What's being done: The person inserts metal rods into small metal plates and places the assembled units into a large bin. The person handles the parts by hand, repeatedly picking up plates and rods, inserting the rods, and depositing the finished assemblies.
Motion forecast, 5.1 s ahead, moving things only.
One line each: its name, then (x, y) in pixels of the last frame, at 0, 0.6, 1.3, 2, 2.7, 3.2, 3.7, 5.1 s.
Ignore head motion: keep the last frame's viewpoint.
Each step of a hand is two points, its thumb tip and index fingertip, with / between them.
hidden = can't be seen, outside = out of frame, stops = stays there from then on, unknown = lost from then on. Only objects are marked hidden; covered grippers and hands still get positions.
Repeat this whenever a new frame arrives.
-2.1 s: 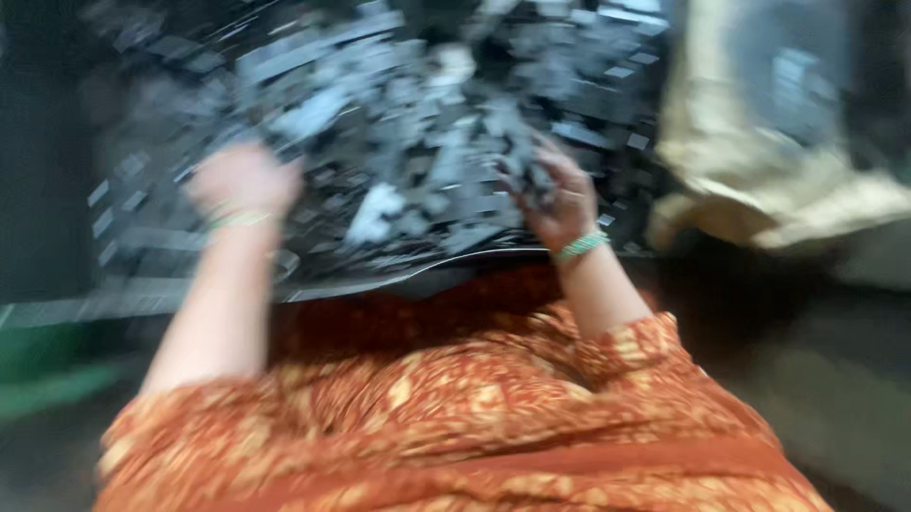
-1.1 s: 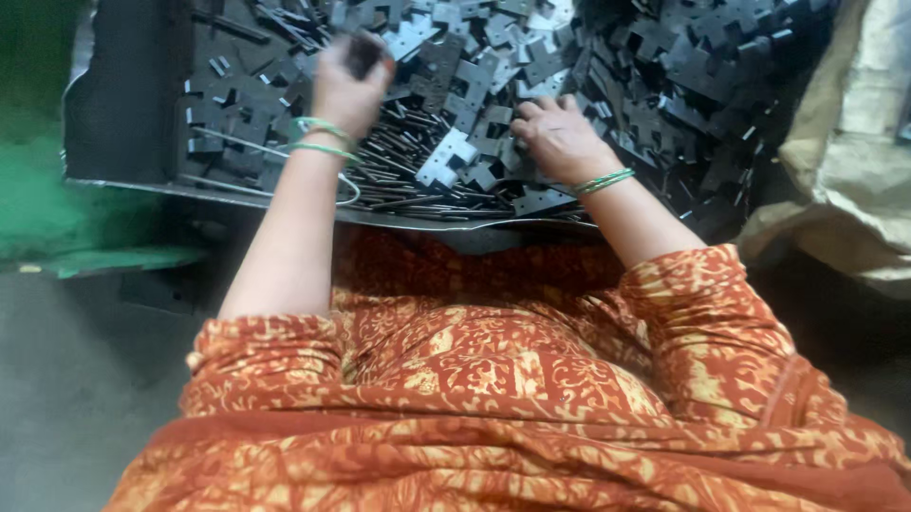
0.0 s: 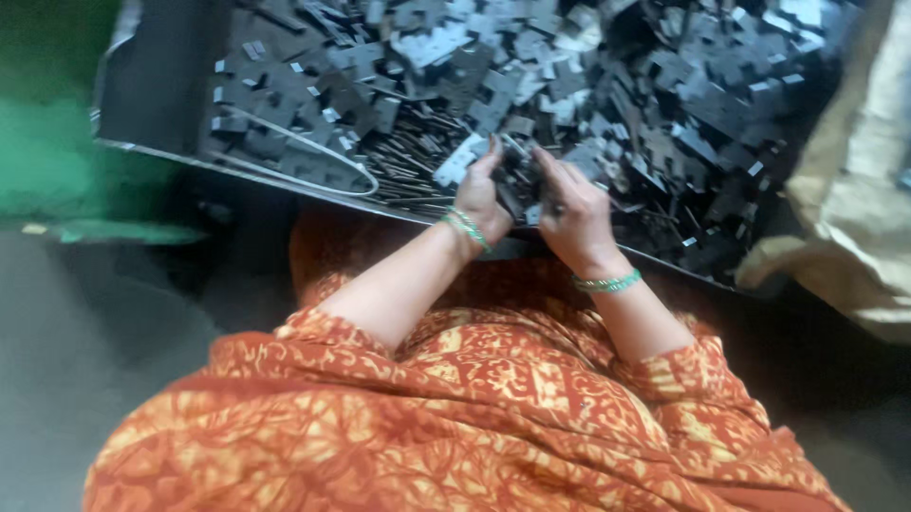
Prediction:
notched metal hinge plate: (510, 171) (479, 173) hidden hidden hidden hidden hidden hidden
notched metal hinge plate: (541, 182) (488, 188) hidden hidden hidden hidden hidden hidden
notched metal hinge plate: hidden hidden hidden (388, 80) (441, 154) (451, 132) (605, 149) hidden
notched metal hinge plate: hidden hidden hidden hidden (590, 169) (590, 127) (622, 147) hidden
left hand: (494, 140)/(522, 145) (468, 120)/(512, 148) (405, 147)/(386, 80) (384, 123)/(371, 83) (433, 131)/(442, 125) (462, 108)/(476, 103) (381, 112)/(364, 93) (442, 85)/(440, 79)
right hand: (551, 186)/(536, 144) (494, 197)/(487, 144) outside (517, 179)/(503, 165) (608, 185)/(617, 163) (586, 170)/(595, 128) (636, 169)/(628, 133) (483, 183)/(478, 172)

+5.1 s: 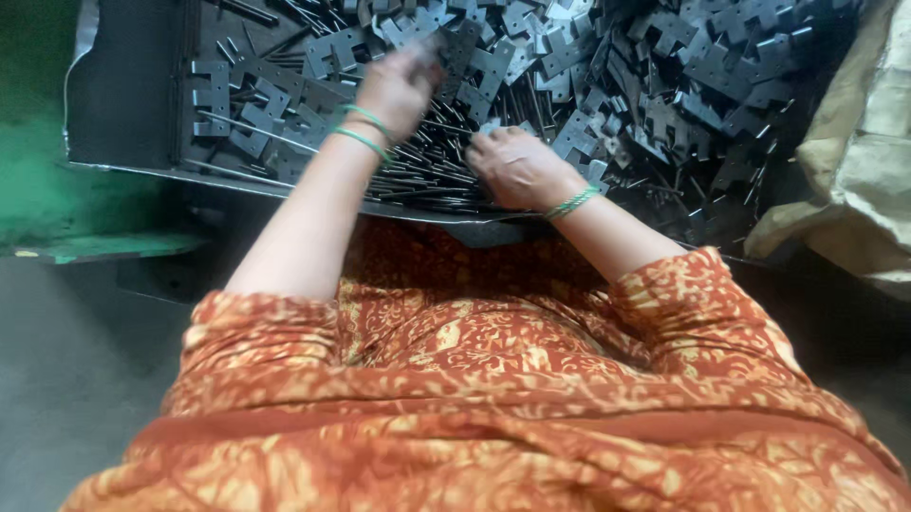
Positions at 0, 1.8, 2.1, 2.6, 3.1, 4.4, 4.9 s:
notched metal hinge plate: hidden hidden hidden (361, 23) (452, 150) (500, 143) (592, 136)
notched metal hinge plate: hidden hidden hidden hidden (577, 147) (566, 112) (606, 130)
left hand: (438, 72)/(436, 65) (445, 142)/(441, 132) (478, 144)/(474, 143) (402, 61)/(406, 34) (433, 134)/(437, 138) (493, 107)/(529, 102) (379, 94)/(321, 52)
right hand: (489, 172)/(482, 160) outside (644, 93)/(652, 58) (554, 159)/(552, 88) (584, 154)/(590, 124) (566, 122)/(574, 59) (624, 129)/(607, 95)

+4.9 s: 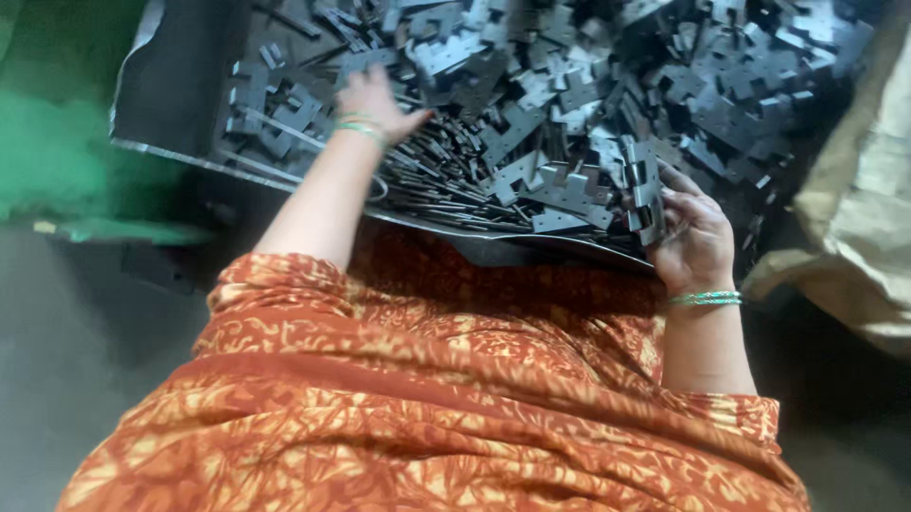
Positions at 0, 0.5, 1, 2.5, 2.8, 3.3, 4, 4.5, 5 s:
notched metal hinge plate: (635, 192) outside hidden hidden hidden hidden hidden hidden hidden
notched metal hinge plate: (649, 189) outside hidden hidden hidden hidden hidden hidden hidden
notched metal hinge plate: hidden hidden (511, 196) (438, 137) (533, 181) (906, 169) hidden hidden hidden
notched metal hinge plate: hidden hidden hidden (603, 125) (544, 191) outside hidden hidden hidden
notched metal hinge plate: hidden hidden hidden hidden hidden (507, 198) (492, 186) (458, 93) (492, 123)
left hand: (438, 121)/(392, 76) (396, 119)/(381, 90) (483, 190)/(489, 165) (427, 100)/(455, 93) (524, 137)/(543, 152) (493, 247)/(507, 233) (496, 263)/(495, 216) (452, 108)/(444, 86) (478, 125)/(479, 118)
right hand: (667, 191)/(654, 158) outside (793, 173)/(812, 149) (585, 153)/(592, 130) (545, 211)/(556, 162) outside (902, 165)/(896, 156) (564, 196)/(548, 171) (647, 187)/(656, 165)

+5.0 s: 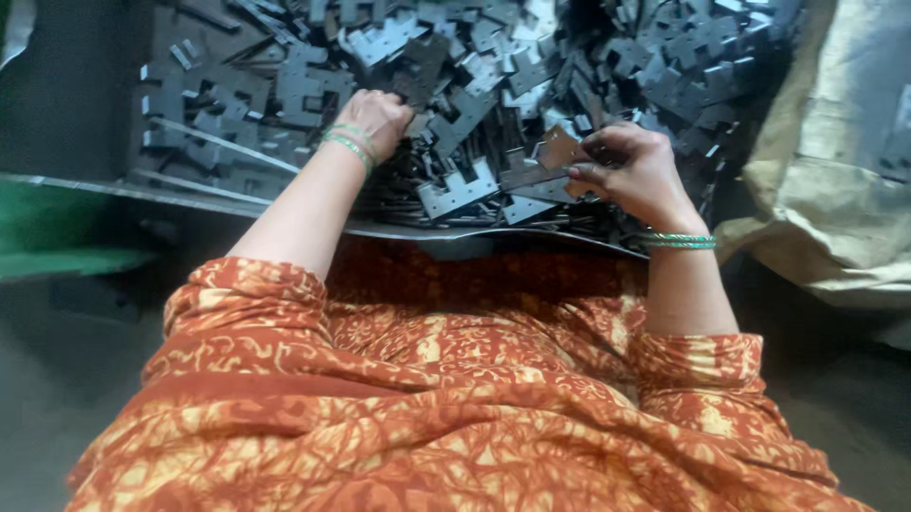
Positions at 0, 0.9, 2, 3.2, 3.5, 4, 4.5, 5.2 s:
notched metal hinge plate: (414, 122) (493, 200) hidden hidden hidden hidden hidden hidden
rusty metal hinge plate: (548, 161) (504, 216) hidden hidden hidden hidden hidden hidden
notched metal hinge plate: hidden hidden (453, 97) (507, 134) (579, 167) (732, 96) hidden hidden
notched metal hinge plate: hidden hidden hidden (522, 151) (599, 160) (747, 103) hidden hidden
notched metal hinge plate: hidden hidden hidden hidden hidden hidden (486, 158) (428, 67)
left hand: (400, 126)/(400, 119) (466, 139)/(514, 164) (445, 117)/(456, 93) (497, 131)/(491, 132) (339, 94)/(280, 57) (477, 169)/(475, 145) (479, 162)/(474, 153) (436, 88)/(441, 72)
right hand: (576, 174)/(581, 151) (507, 226)/(489, 175) (568, 173)/(547, 148) (525, 174)/(522, 124) (602, 178)/(597, 137) (744, 136)/(763, 98) unknown

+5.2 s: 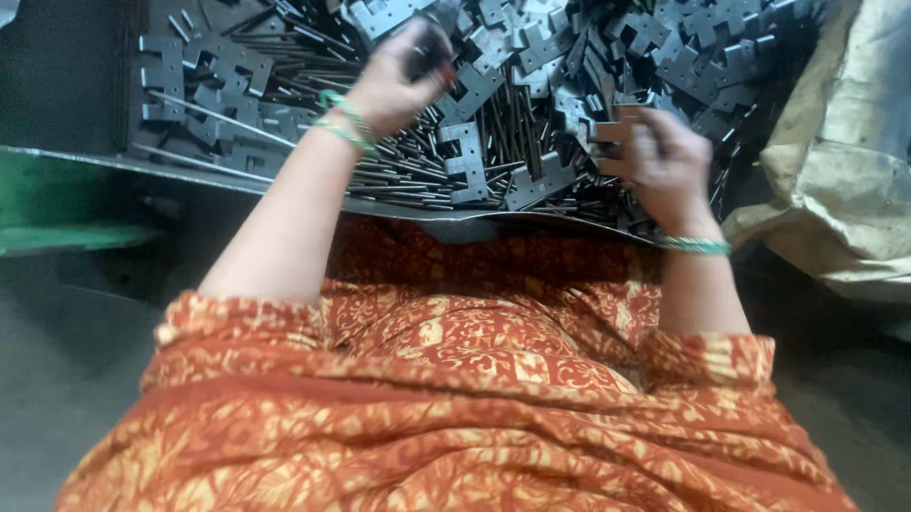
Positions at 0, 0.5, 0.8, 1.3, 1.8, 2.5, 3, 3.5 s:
notched metal hinge plate: (427, 50) (444, 129) (424, 82) (410, 51) (570, 154) (408, 106) (658, 148) hidden
notched metal hinge plate: (621, 142) (652, 178) (597, 174) (623, 162) (595, 152) (565, 180) (676, 151) hidden
left hand: (436, 72)/(441, 55) (415, 126)/(429, 121) (440, 102)/(443, 92) (450, 84)/(451, 73) (530, 163)/(512, 133) (385, 90)/(400, 94) (415, 105)/(406, 81) (409, 111)/(408, 93)
right hand: (634, 133)/(625, 121) (680, 153)/(665, 139) (618, 149)/(610, 138) (623, 164)/(622, 126) (605, 167)/(611, 114) (580, 205)/(585, 162) (681, 168)/(712, 125) unknown

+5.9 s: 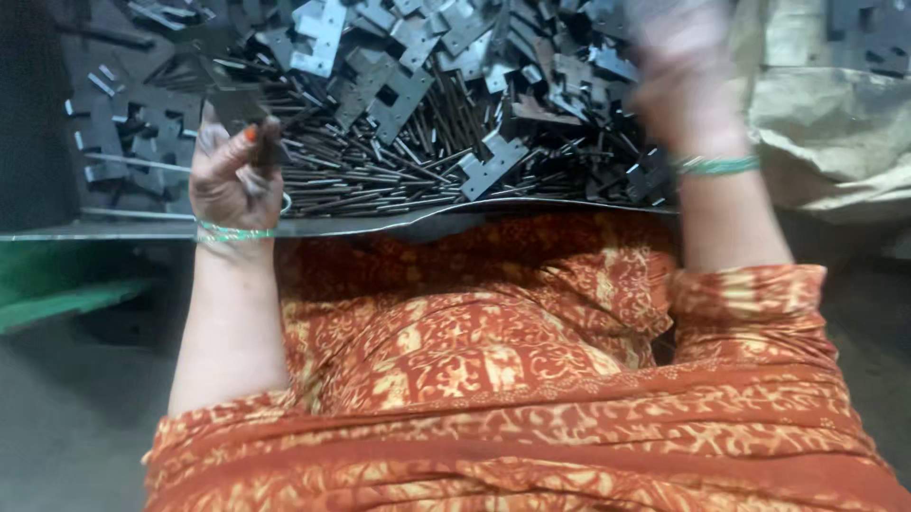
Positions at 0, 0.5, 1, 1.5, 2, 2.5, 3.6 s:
notched metal hinge plate: (228, 92) (445, 173) (444, 128) (654, 33) (618, 65) hidden hidden
notched metal hinge plate: (492, 165) (488, 150) (474, 135) (678, 37) (649, 59) hidden hidden
notched metal hinge plate: hidden hidden hidden hidden hidden (255, 130) (351, 93)
left hand: (260, 124)/(233, 80) (415, 180)/(429, 174) (412, 100)/(435, 96) (325, 65)/(331, 32) (403, 172)/(409, 162) (210, 105)/(216, 81) (351, 113)/(356, 89)
right hand: (611, 89)/(573, 61) (527, 150)/(509, 133) (491, 147)/(493, 106) (676, 78)/(664, 32) (659, 93)/(655, 58) outside (593, 116)/(625, 70)

